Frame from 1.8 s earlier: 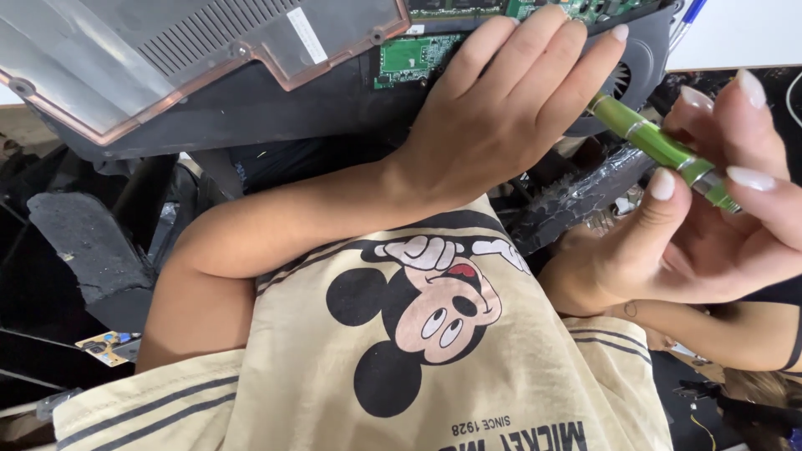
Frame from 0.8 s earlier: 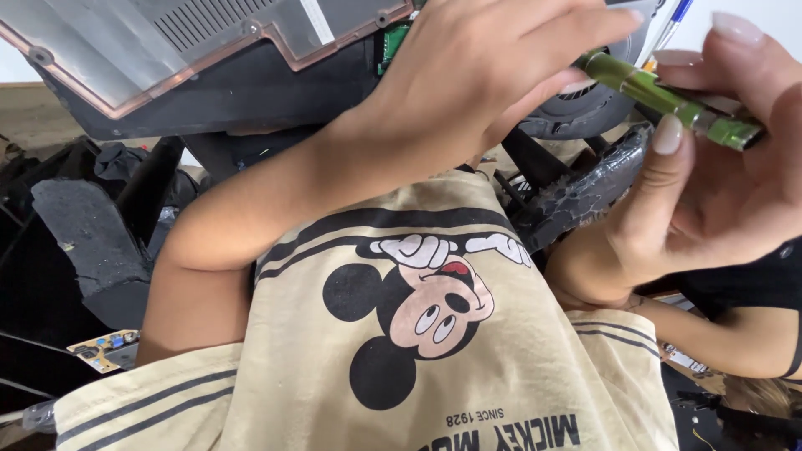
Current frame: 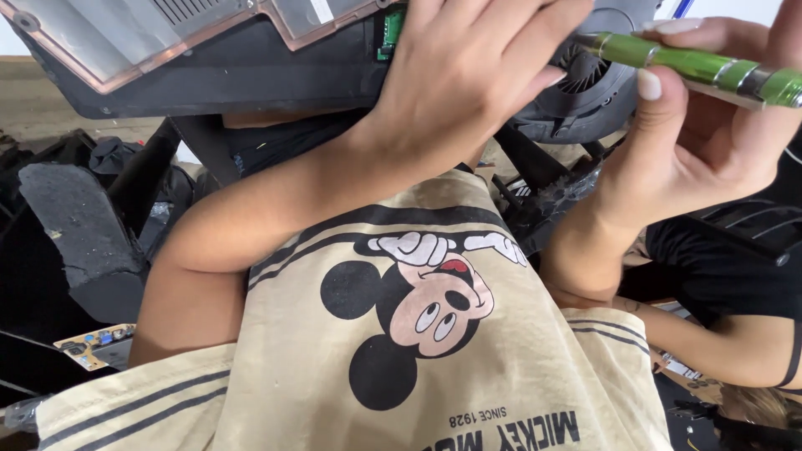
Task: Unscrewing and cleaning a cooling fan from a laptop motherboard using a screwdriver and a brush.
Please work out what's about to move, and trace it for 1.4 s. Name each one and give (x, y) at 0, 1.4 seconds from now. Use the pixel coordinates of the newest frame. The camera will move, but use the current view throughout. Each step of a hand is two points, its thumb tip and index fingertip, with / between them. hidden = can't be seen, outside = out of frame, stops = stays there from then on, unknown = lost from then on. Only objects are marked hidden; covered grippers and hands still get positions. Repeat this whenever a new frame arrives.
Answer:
green precision screwdriver: (687, 65) (664, 77)
left hand: (555, 72)/outside (552, 55)/(569, 4)
right hand: (665, 62)/outside (634, 62)/(735, 77)

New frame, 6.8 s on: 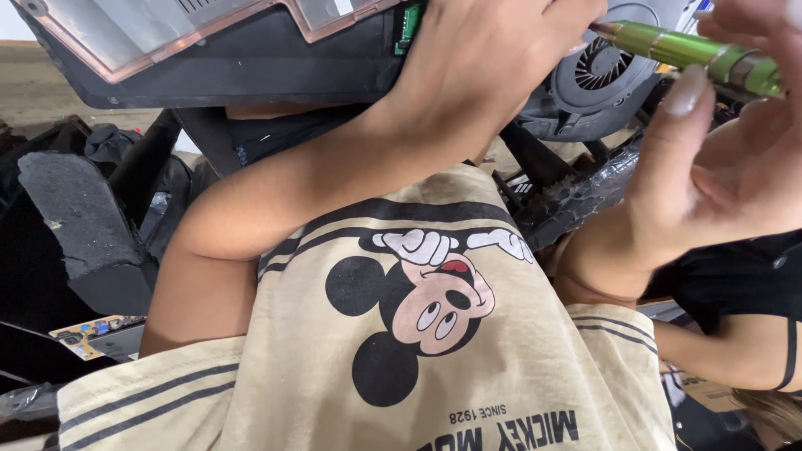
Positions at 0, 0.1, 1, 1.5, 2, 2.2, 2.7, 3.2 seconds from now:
green precision screwdriver: (687, 53) (681, 62) (747, 57) (767, 73) (758, 74) (739, 61) (754, 77) (787, 93)
right hand: (705, 64)/(758, 24) (639, 94)/(761, 45) (699, 86)/outside (702, 92)/outside (722, 75)/(794, 87) (758, 64)/outside (761, 88)/outside (798, 101)/outside

